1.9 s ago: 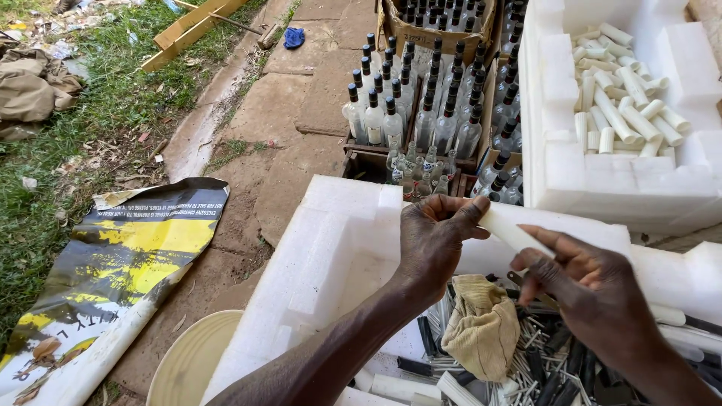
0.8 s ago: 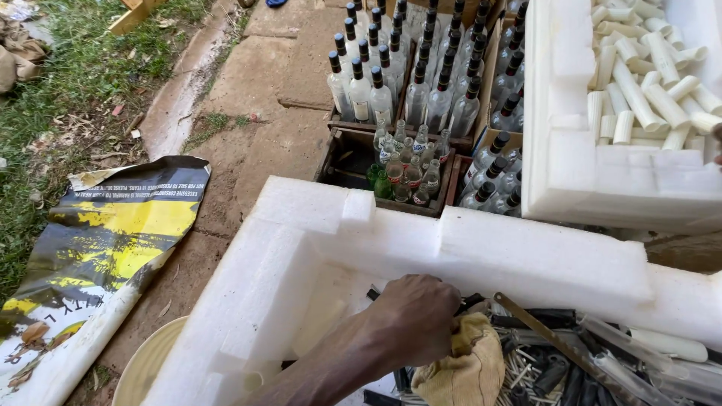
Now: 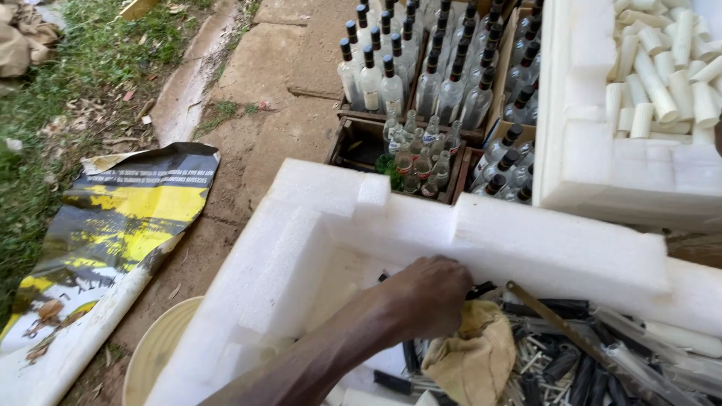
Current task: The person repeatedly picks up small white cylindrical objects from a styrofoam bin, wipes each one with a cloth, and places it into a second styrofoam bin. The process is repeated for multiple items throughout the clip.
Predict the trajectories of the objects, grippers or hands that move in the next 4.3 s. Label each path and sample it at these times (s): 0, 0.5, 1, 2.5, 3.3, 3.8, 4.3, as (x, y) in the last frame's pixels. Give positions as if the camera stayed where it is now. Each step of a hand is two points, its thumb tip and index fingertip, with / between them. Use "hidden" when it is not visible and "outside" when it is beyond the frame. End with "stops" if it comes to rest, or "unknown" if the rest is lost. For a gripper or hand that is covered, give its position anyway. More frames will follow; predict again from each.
beige cloth: (474, 353) (466, 358) (557, 299) (492, 334) (517, 306) (527, 333) (533, 350)
white plastic tube: hidden hidden hidden hidden (521, 303) (543, 345) (520, 290)
left hand: (441, 310)/(452, 318) (445, 288)/(445, 293) (363, 300)/(366, 286) (500, 260)/(500, 279) (526, 297)/(535, 319) (542, 389)/(539, 295) (542, 364)/(512, 241)

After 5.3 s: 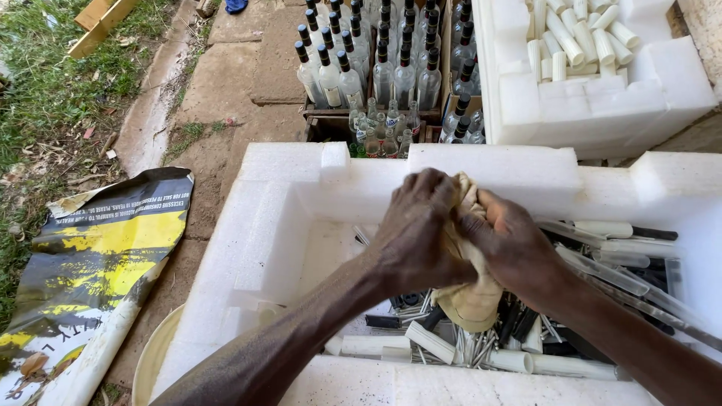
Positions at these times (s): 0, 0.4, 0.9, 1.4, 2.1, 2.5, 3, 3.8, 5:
beige cloth: (472, 271) (488, 278) (475, 272) (484, 278) (493, 283) (492, 284) (472, 260) (490, 278) (479, 280)
white plastic tube: (465, 231) (490, 216) (458, 210) (493, 211) (485, 236) (493, 217) (445, 208) (482, 226) (463, 224)
left hand: (475, 278)/(461, 193) (507, 266)/(474, 153) (472, 253)/(451, 145) (505, 261)/(468, 149) (493, 279)/(481, 159) (504, 262)/(474, 148) (467, 243)/(433, 138) (494, 270)/(471, 151) (476, 261)/(459, 150)
right hand: (449, 210)/(439, 197) (491, 176)/(477, 197) (457, 202)/(433, 207) (498, 169)/(480, 189) (473, 185)/(452, 198) (492, 175)/(472, 188) (461, 217)/(427, 194) (485, 177)/(459, 210) (458, 200)/(444, 222)

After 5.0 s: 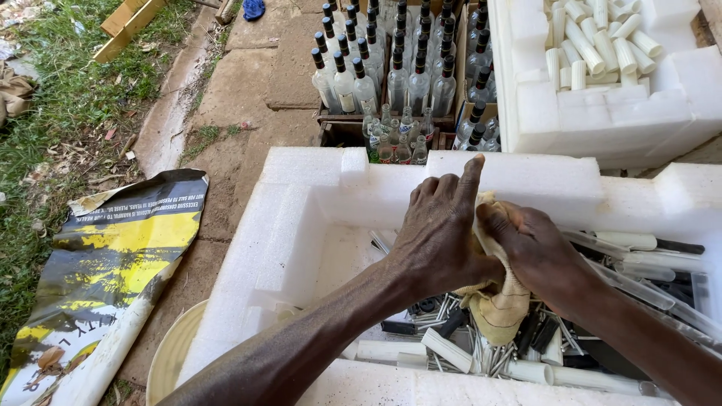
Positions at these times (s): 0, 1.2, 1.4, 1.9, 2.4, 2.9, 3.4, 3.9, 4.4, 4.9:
beige cloth: (499, 288) (514, 294) (513, 295) (503, 295) (503, 288) (513, 299) (509, 288) (514, 301) (500, 289) (510, 297)
white plastic tube: (483, 231) (509, 243) (522, 228) (493, 242) (505, 219) (510, 250) (494, 214) (514, 237) (484, 219) (523, 229)
left hand: (496, 268)/(480, 157) (516, 285)/(507, 163) (537, 278)/(503, 154) (499, 280)/(490, 162) (519, 260)/(486, 150) (519, 286)/(506, 172) (514, 256)/(478, 148) (521, 281)/(511, 166) (498, 257)/(471, 151) (537, 278)/(509, 162)
right hand: (478, 207)/(463, 228) (503, 185)/(482, 203) (518, 176)/(497, 201) (475, 215)/(458, 213) (508, 184)/(482, 202) (495, 194)/(485, 218) (503, 187)/(472, 209) (509, 184)/(487, 200) (488, 198)/(460, 221) (518, 176)/(499, 197)

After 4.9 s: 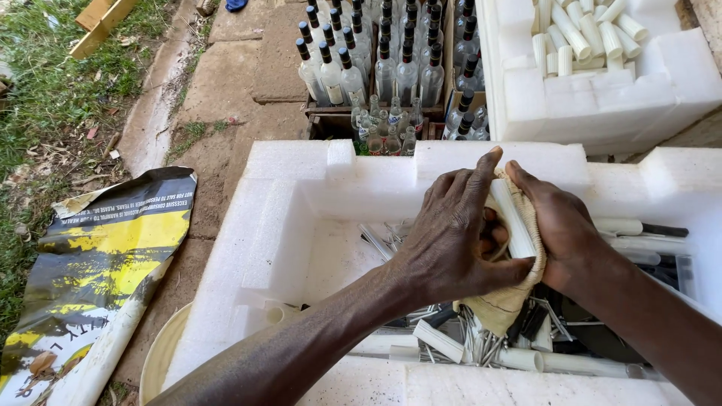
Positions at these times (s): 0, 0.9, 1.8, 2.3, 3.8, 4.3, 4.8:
beige cloth: (502, 288) (499, 289) (501, 292) (487, 285) (486, 262) stops
white plastic tube: (512, 220) (516, 221) (516, 231) (453, 181) hidden (596, 68) (596, 68)
left hand: (527, 270)/(497, 153) (522, 271)/(493, 146) (513, 279)/(502, 152) (478, 224)/(424, 115) (438, 296)/(432, 289) (394, 242)/(394, 243) (394, 253)/(389, 243)
right hand: (507, 166)/(488, 188) (507, 165)/(484, 198) (502, 169)/(471, 185) (462, 231)/(454, 247) unknown

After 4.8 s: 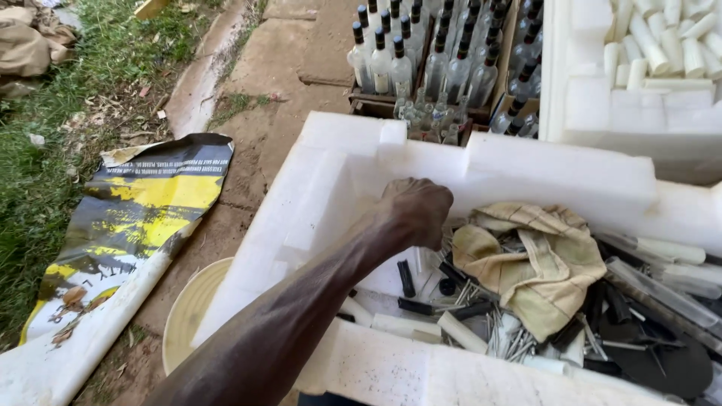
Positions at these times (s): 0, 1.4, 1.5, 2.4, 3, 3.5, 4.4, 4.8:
beige cloth: (532, 262) (598, 241) (605, 238) (602, 247) (575, 236) (560, 252) (571, 252) (581, 261)
short white plastic tube: hidden hidden hidden (567, 218) (550, 238) hidden hidden (557, 200)
left hand: (436, 239)/(432, 229) (477, 313)/(475, 327) (482, 314)/(477, 330) (587, 270)/(549, 178) (566, 269)/(555, 201) (546, 267)/(530, 198) (547, 276)/(539, 226) (579, 234)/(545, 173)
right hand: outside/(707, 317) (612, 209)/(590, 217) (625, 195)/(606, 220) (583, 192)/(552, 193) (556, 206)/(537, 202) (540, 231)/(513, 222) (540, 221)/(522, 227) (572, 199)/(527, 209)

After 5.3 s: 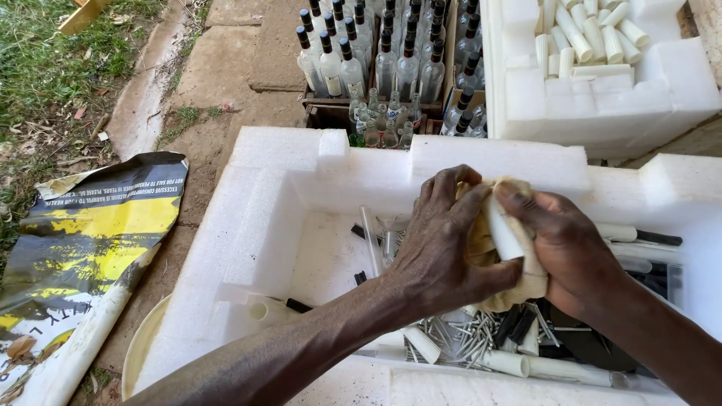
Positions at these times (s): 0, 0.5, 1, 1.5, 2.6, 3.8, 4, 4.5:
beige cloth: (513, 254) (496, 260) (493, 262) (506, 271) (503, 258) (494, 271) (498, 255) (496, 273)
short white plastic tube: (505, 229) (470, 216) (486, 214) (503, 212) hidden (477, 209) (478, 210) (483, 212)
left hand: (515, 267)/(504, 193) (487, 255)/(467, 197) (493, 262)/(473, 207) (511, 260)/(491, 180) (499, 284)/(487, 228) (498, 243)/(468, 177) (496, 278)/(481, 222) (500, 248)/(475, 184)
right hand: (498, 189)/(474, 187) (477, 235)/(458, 217) (477, 229)/(498, 201) (513, 185)/(465, 193) (470, 221)/(457, 213) (483, 216)/(460, 230) (468, 234)/(462, 193) (487, 205)/(457, 217)

